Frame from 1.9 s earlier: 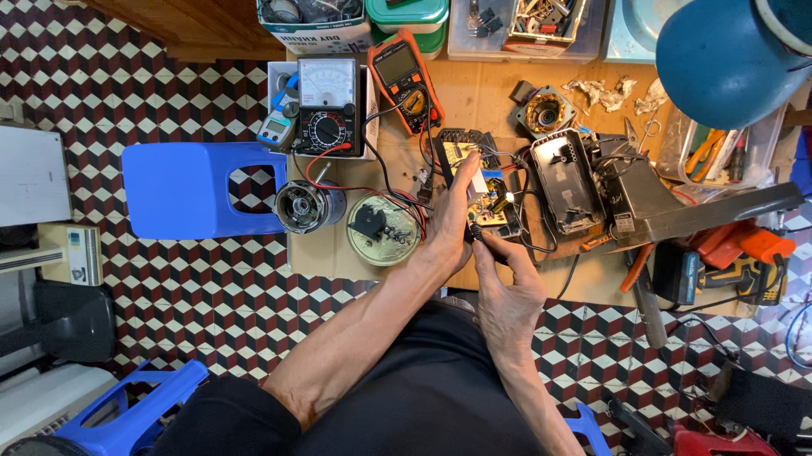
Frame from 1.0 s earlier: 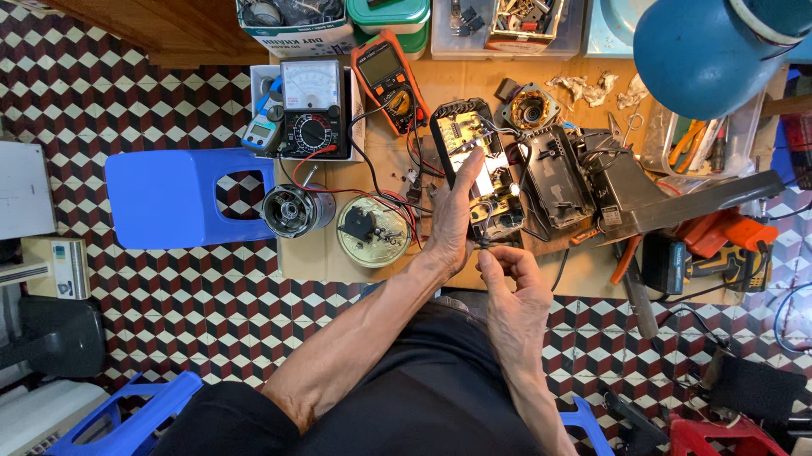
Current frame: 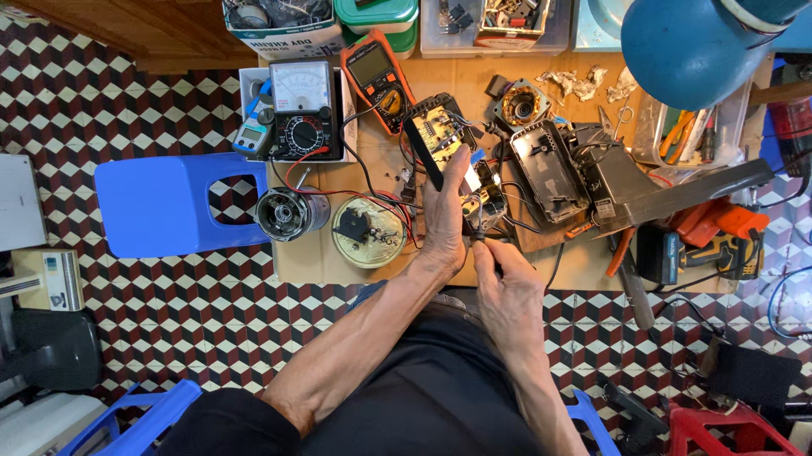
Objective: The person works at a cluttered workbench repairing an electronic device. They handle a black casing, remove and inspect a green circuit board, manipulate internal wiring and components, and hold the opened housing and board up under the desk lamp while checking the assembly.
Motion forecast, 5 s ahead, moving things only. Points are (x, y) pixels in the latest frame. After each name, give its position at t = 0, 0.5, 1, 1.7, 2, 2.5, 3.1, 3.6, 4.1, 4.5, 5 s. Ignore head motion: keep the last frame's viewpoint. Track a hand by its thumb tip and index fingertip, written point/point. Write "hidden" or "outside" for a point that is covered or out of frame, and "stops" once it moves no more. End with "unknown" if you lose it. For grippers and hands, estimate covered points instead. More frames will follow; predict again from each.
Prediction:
black casing with circuit board: (455, 165) (465, 170) (470, 164) (460, 163) (458, 161) (430, 161) (419, 189) (428, 188) (442, 184) (445, 192) (469, 170)
left hand: (460, 154)/(467, 162) (455, 153)/(478, 152) (454, 152)/(483, 150) (444, 158)/(468, 152) (440, 154)/(467, 150) (428, 157)/(451, 156) (410, 188)/(433, 191) (422, 191)/(435, 183) (442, 194)/(448, 181) (446, 199)/(451, 179) (454, 144)/(479, 155)
right hand: (478, 249)/(480, 245) (491, 245)/(471, 251) (487, 243)/(472, 263) (469, 233)/(466, 232) (458, 228)/(454, 224) (518, 241)/(516, 232) (515, 140)/(490, 140) (506, 159)/(469, 169) (500, 208)/(467, 209) (491, 172)/(475, 168) (560, 215)/(559, 201)

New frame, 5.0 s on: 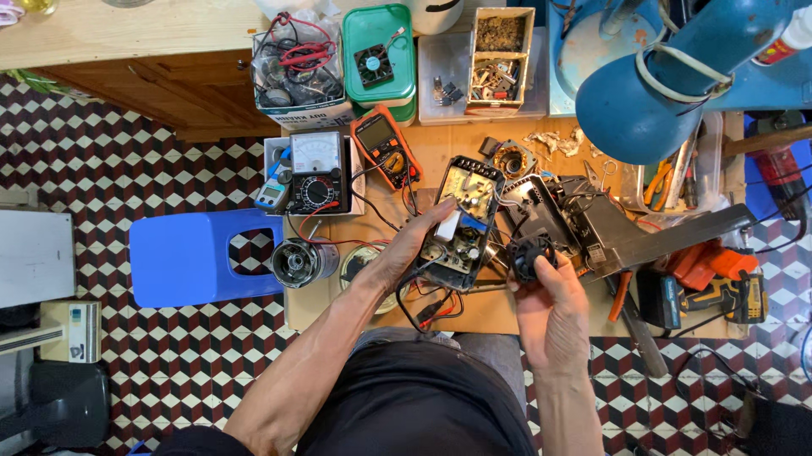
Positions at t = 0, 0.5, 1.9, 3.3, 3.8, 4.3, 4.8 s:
black casing with circuit board: (462, 223) (516, 194) (515, 187) stops
small black cooling fan: (530, 257) (566, 230) (522, 214) (554, 222) (542, 219) (528, 208) (526, 212)
left hand: (447, 201)/(471, 210) (500, 169)/(518, 173) (508, 159)/(522, 177) (486, 180)/(502, 193) (492, 171)/(514, 187) stops
right hand: (546, 262)/(545, 249) (578, 230)/(591, 210) (537, 221)/(550, 208) (543, 231)/(553, 197) (539, 234)/(539, 198) (532, 222)/(539, 188) (530, 222)/(532, 192)

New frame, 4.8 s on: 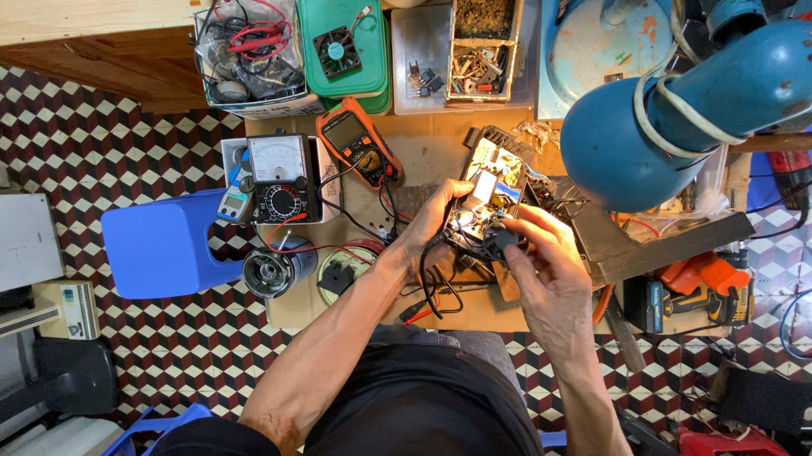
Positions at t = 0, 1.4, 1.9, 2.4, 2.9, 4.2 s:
black casing with circuit board: (490, 196) (485, 189) (480, 187) (477, 200) (468, 192) (453, 203)
small black cooling fan: (501, 242) (487, 246) (475, 236) (465, 241) (461, 239) (458, 221)
left hand: (468, 182)/(499, 197) (463, 175)/(494, 188) (468, 172)/(490, 187) (457, 174)/(479, 186) (445, 169)/(474, 185) (432, 178)/(458, 194)
right hand: (505, 253)/(509, 220) (490, 254)/(497, 238) (482, 251)/(484, 229) (468, 251)/(463, 220) (467, 251)/(466, 223) (466, 225)/(461, 200)

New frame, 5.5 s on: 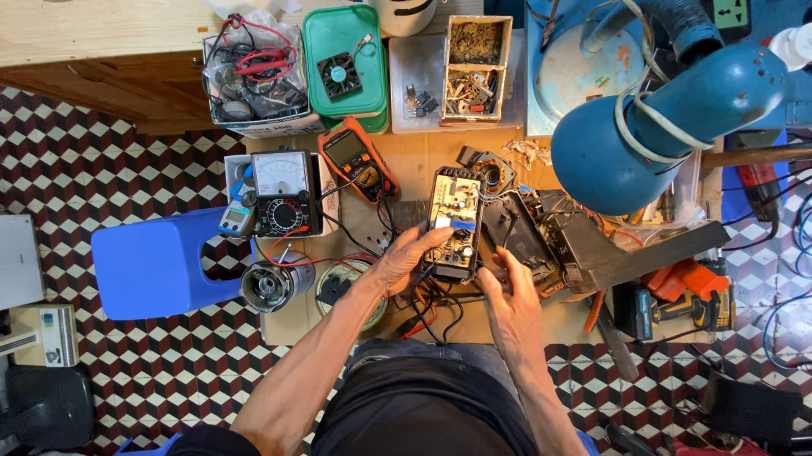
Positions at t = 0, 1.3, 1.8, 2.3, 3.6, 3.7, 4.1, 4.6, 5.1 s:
black casing with circuit board: (454, 224) (458, 228) (418, 223) (408, 227) (403, 231) (402, 231) (405, 230) (407, 233) (418, 230)
empty black housing cover: (518, 237) (518, 237) (515, 239) (512, 244) (511, 250) (509, 250) (508, 251) (515, 261) (523, 263)
left hand: (443, 229)/(456, 225) (452, 241)/(461, 230) (415, 237)/(422, 227) (405, 239)/(410, 235) (399, 243)/(405, 237) (399, 241)/(404, 236) (403, 242)/(410, 235) (405, 244)/(413, 235) (413, 239)/(422, 233)
right hand: (484, 273)/(500, 248) (464, 266)/(498, 242) (536, 275)/(537, 280) (521, 285)/(522, 285) (558, 284)/(518, 276) (551, 279)/(513, 274) (548, 280)/(508, 272) (553, 280)/(512, 270) (547, 279)/(516, 267)

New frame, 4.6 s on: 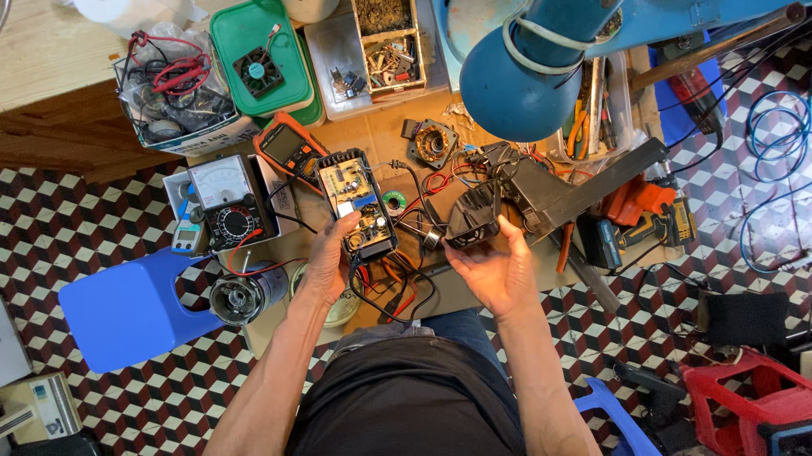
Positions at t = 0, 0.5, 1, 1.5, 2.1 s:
black casing with circuit board: (355, 206) (365, 201) (374, 203) (380, 205) (383, 207)
left hand: (354, 216)/(363, 208) (361, 210)/(371, 204) (373, 211)/(382, 202) (380, 218)/(387, 208) (382, 218)/(390, 205)
right hand: (503, 219)/(468, 222) (495, 218)/(469, 216) (497, 226)/(467, 220) (500, 233)/(468, 224) (522, 240)/(486, 224)

